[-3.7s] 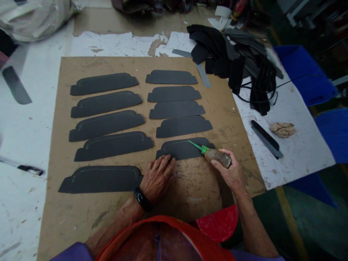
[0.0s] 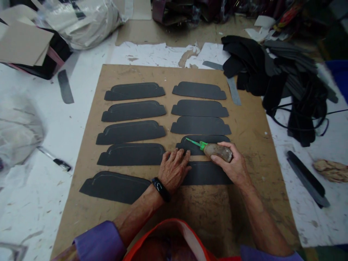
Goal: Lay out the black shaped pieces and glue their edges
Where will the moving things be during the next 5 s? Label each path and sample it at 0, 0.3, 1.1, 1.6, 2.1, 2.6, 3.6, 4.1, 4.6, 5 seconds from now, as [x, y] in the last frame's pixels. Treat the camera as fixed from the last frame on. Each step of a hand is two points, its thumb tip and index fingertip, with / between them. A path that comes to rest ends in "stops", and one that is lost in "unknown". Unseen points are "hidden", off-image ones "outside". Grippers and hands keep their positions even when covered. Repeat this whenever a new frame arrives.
glue squeeze bottle with green nozzle: [216, 152] [225, 152] [255, 157] [261, 161] [263, 169] [271, 175] [214, 138] [209, 138] [209, 136] [219, 136]
left hand: [189, 166]/[190, 153] [188, 164]/[190, 152] [187, 162]/[190, 151] [188, 162]/[190, 151] [188, 162]/[190, 151] [188, 169]/[190, 156] [192, 160]/[190, 145] [192, 159]/[189, 144] [192, 156]/[189, 140] [192, 154]/[190, 139]
right hand: [213, 156]/[218, 146] [222, 156]/[227, 146] [250, 160]/[257, 152] [256, 163]/[264, 157] [259, 171]/[266, 164] [272, 177]/[275, 169] [210, 142]/[215, 133] [206, 143]/[210, 133] [205, 140]/[210, 131] [216, 139]/[221, 132]

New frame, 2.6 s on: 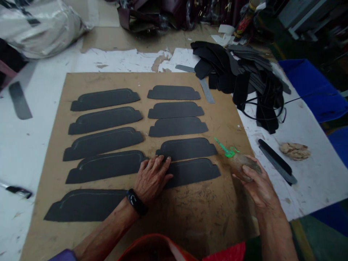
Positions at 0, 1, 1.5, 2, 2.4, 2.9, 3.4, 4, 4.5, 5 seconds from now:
glue squeeze bottle with green nozzle: [242, 164] [189, 137] [185, 138] [184, 135] [194, 135] [210, 136] [222, 138] [228, 144] [234, 144] [201, 118]
left hand: [169, 172]/[170, 159] [171, 162]/[168, 147] [171, 161]/[167, 146] [171, 158]/[167, 143] [171, 156]/[168, 141] [171, 154]/[168, 141] [170, 153]/[169, 141] [170, 153]/[168, 140] [169, 153]/[169, 144] [167, 129]/[163, 117]
right hand: [242, 165]/[245, 158] [186, 142]/[190, 132] [182, 143]/[186, 133] [181, 140]/[186, 131] [191, 138]/[196, 130] [205, 139]/[211, 132] [217, 140]/[224, 133] [223, 147]/[230, 141] [238, 144]/[239, 142] [199, 119]/[203, 114]

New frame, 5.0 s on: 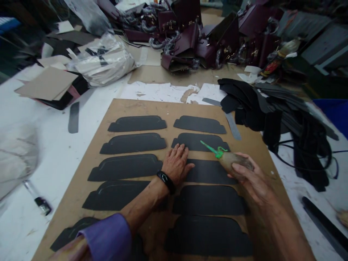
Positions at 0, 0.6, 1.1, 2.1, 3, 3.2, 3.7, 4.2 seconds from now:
glue squeeze bottle with green nozzle: [234, 162] [208, 154] [209, 151] [240, 158] [255, 170] [256, 172] [259, 168] hidden
left hand: [193, 164]/[189, 149] [192, 174]/[188, 157] [193, 174]/[188, 157] [190, 171]/[188, 156] stops
right hand: [233, 164]/[235, 156] [205, 158]/[209, 149] [205, 155]/[210, 146] [236, 160]/[242, 153] [249, 171]/[257, 165] [251, 175]/[258, 168] [256, 168]/[261, 164] unknown

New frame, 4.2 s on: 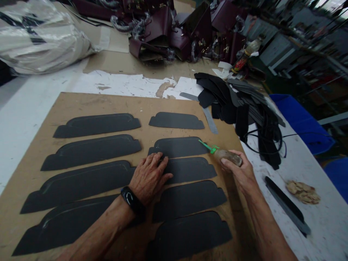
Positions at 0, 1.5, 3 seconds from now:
glue squeeze bottle with green nozzle: hidden [205, 139] [190, 133]
left hand: [168, 173]/[168, 159] [170, 151]/[164, 137] [171, 154]/[166, 138]

